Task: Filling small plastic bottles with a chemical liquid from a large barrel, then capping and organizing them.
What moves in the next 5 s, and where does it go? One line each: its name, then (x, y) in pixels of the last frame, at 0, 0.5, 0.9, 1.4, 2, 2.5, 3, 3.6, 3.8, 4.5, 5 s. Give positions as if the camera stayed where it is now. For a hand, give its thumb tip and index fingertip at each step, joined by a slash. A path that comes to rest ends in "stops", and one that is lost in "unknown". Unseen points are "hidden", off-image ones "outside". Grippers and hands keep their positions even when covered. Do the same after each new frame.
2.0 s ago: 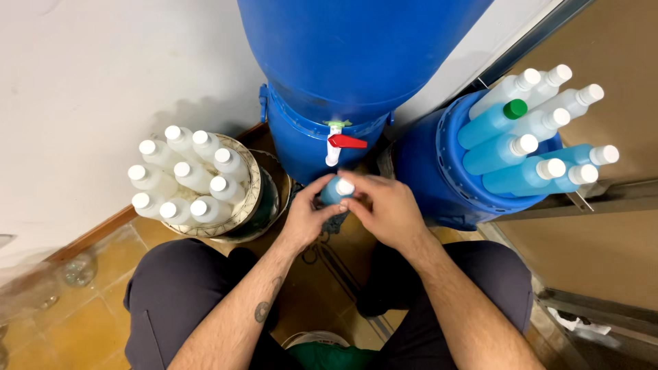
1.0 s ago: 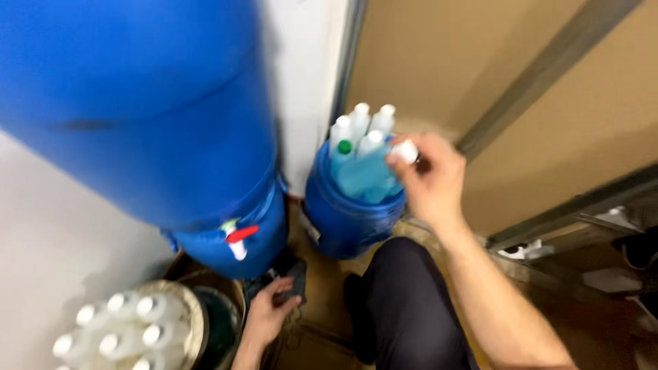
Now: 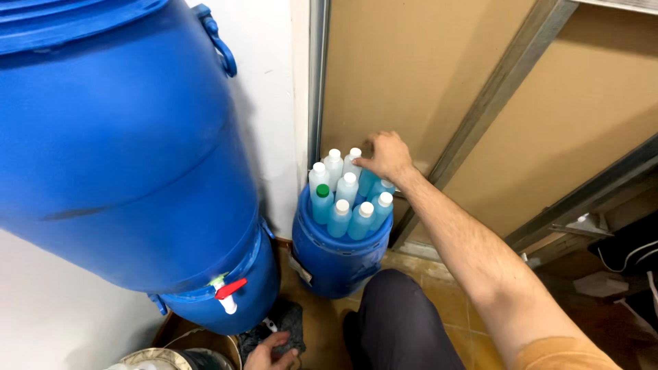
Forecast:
small plastic bottle: (352, 165) (325, 133) (271, 335) (259, 334) (262, 333) (247, 315) stops
white bottle cap: (356, 153) (344, 143) (269, 334) (251, 331) (254, 333) (272, 291) (277, 291) (274, 313) (280, 302) hidden hidden
left hand: (297, 351)/(289, 334) (292, 349)/(283, 335) (302, 344)/(278, 317) (285, 331)/(274, 325) (282, 332)/(272, 323) (270, 319)/(243, 312) (258, 316)/(230, 302) (260, 317)/(232, 301) (261, 316)/(235, 299) (228, 319)/(234, 301) (230, 326)/(220, 309)
right hand: (353, 162)/(365, 148) (335, 141)/(346, 135) (257, 353)/(279, 328) (250, 347)/(234, 324) (244, 359)/(227, 338) (257, 293)/(242, 268) (267, 290)/(244, 271) (265, 313)/(237, 293) (272, 311)/(252, 287) (260, 304)/(257, 299) (253, 305)/(253, 304)

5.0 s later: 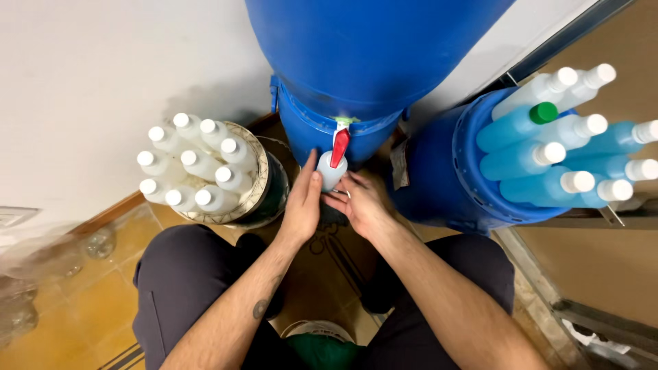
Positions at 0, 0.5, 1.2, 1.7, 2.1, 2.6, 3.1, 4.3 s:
left hand: (317, 171)/(316, 149) (343, 325)/(346, 308) (336, 338)/(345, 325) (306, 220)/(320, 216) (309, 175)/(320, 172) (314, 186)/(322, 183) (318, 187)/(326, 184) (346, 202)/(348, 196)

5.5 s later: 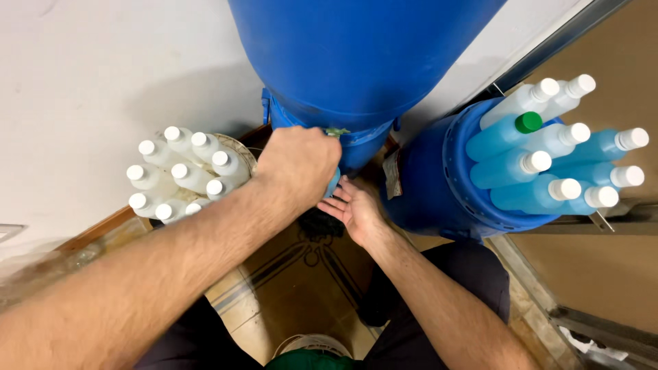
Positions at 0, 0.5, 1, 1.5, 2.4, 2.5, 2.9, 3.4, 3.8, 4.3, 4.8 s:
small plastic bottle: (332, 183) (328, 180) (317, 194) (315, 197) (313, 212) (314, 211) (316, 206) (316, 206) (312, 205) (316, 210) (433, 227)
white bottle cap: hidden hidden (294, 183) (309, 183) (301, 205) (300, 203) (305, 196) (303, 197) (296, 196) (306, 206) (447, 225)
left hand: (316, 163)/(316, 175) (297, 148)/(299, 153) (304, 186)/(310, 175) (321, 199)/(314, 192) (306, 212)/(314, 202) (309, 215)/(303, 202) (316, 206)/(308, 192) (314, 209)/(296, 202) (310, 209)/(310, 177) (320, 218)/(320, 200) (399, 239)/(408, 211)
right hand: (342, 178)/(335, 177) (313, 195)/(328, 168) (305, 211)/(314, 187) (307, 216)/(313, 189) (302, 230)/(306, 201) (301, 233)/(306, 200) (305, 228)/(309, 199) (305, 226)/(310, 196) (302, 226)/(308, 192) (306, 234)/(306, 204) (330, 228)/(329, 200)

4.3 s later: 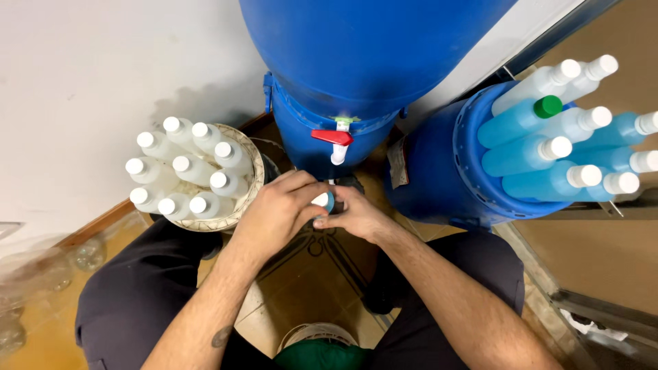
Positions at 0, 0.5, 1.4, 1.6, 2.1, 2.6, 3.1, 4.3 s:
small plastic bottle: (325, 201) (460, 221) (612, 86) (602, 99) stops
small plastic bottle: (584, 81) (584, 81) hidden hidden outside (316, 212) (324, 223) (334, 171)
red tap handle: (332, 137) (332, 137) (332, 137) (332, 137) (332, 137) (332, 137) (332, 137) (349, 136)
white bottle cap: (320, 199) (481, 220) outside (640, 85) stops
white bottle cap: (604, 66) (604, 66) hidden hidden hidden (291, 204) (309, 216) hidden
left hand: (330, 210)/(330, 191) (418, 232)/(427, 203) (575, 83)/(580, 74) (546, 99)/(584, 61) (627, 63)/outside (302, 206)/(303, 188) (322, 191)/(305, 207) (359, 146)/(324, 140)
right hand: (312, 225)/(312, 195) (335, 218)/(334, 190) (423, 182)/(427, 154) (420, 183)/(422, 155) (385, 168)/(383, 138) (337, 239)/(310, 189) (308, 244)/(310, 218) (320, 180)/(327, 153)

